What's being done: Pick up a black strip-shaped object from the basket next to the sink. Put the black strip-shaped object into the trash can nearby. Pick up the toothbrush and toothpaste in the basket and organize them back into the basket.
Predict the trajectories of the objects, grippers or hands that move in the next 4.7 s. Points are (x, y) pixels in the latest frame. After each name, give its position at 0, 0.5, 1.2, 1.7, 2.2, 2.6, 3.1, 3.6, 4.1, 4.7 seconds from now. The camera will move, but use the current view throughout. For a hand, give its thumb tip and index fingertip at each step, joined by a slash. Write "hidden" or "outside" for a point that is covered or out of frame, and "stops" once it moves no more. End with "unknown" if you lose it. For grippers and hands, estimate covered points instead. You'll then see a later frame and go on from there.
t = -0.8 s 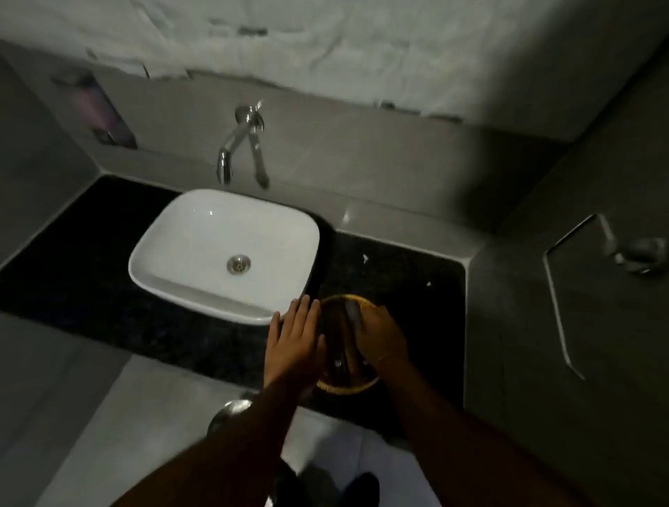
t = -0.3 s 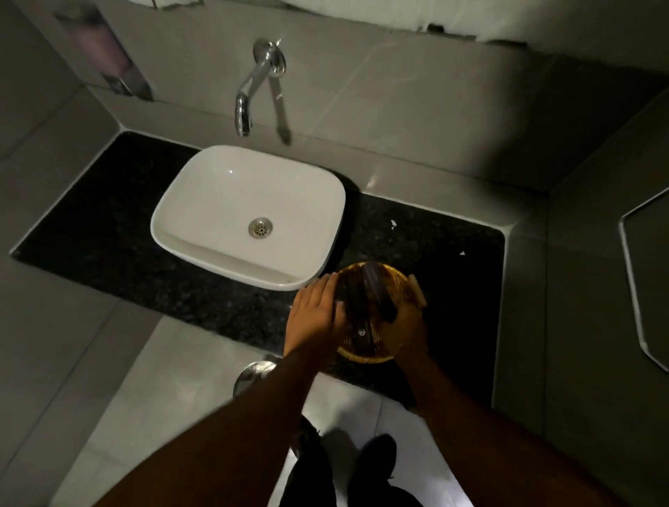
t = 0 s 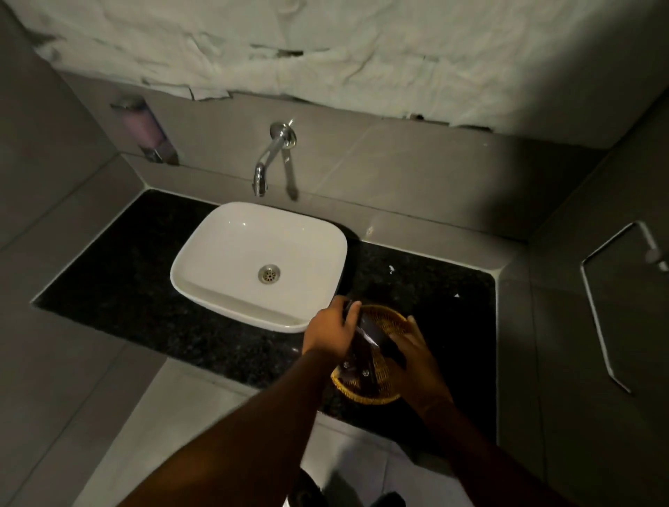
long black cardboard box: (376, 337) (378, 324) (367, 300) (368, 318) (343, 305) (344, 286) (323, 269) (201, 393) (264, 436) (264, 436)
white toothbrush: hidden hidden hidden hidden hidden hidden hidden (337, 343) (356, 344) (382, 327)
small blue and white toothpaste tube: hidden hidden hidden hidden hidden hidden (374, 355) (356, 367) (368, 370) (384, 354)
left hand: (358, 303)/(352, 308) (355, 299)/(349, 321) (367, 298)/(346, 273) (384, 336)/(392, 301) (385, 337)/(393, 297) (375, 291)/(357, 269) (343, 272)/(336, 262) (190, 395)/(193, 394) (228, 470)/(207, 465) (334, 334)/(339, 343)
right hand: (386, 358)/(382, 337) (399, 344)/(394, 323) (380, 341)/(387, 315) (423, 277)/(390, 291) (373, 328)/(366, 346) (374, 312)/(357, 330) (369, 329)/(369, 362) (343, 352)/(345, 377) (371, 356)/(368, 377) (387, 339)/(387, 339)

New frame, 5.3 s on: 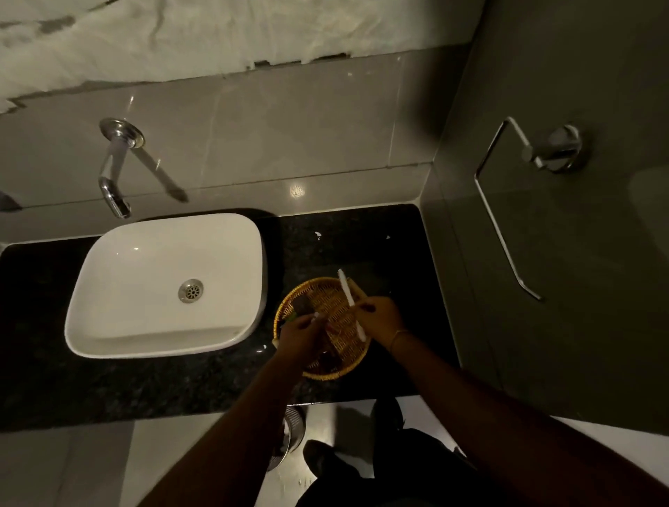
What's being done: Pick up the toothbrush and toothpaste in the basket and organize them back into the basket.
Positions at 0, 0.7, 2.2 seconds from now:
white toothbrush: (351, 304) (361, 311) (335, 325)
small blue and white toothpaste tube: (330, 323) (330, 313) (340, 305)
left hand: (321, 317)/(329, 324) (318, 320)/(323, 325) (329, 297)/(333, 291)
right hand: (355, 311)/(352, 314) (357, 313)/(353, 319) (343, 323)/(354, 312)

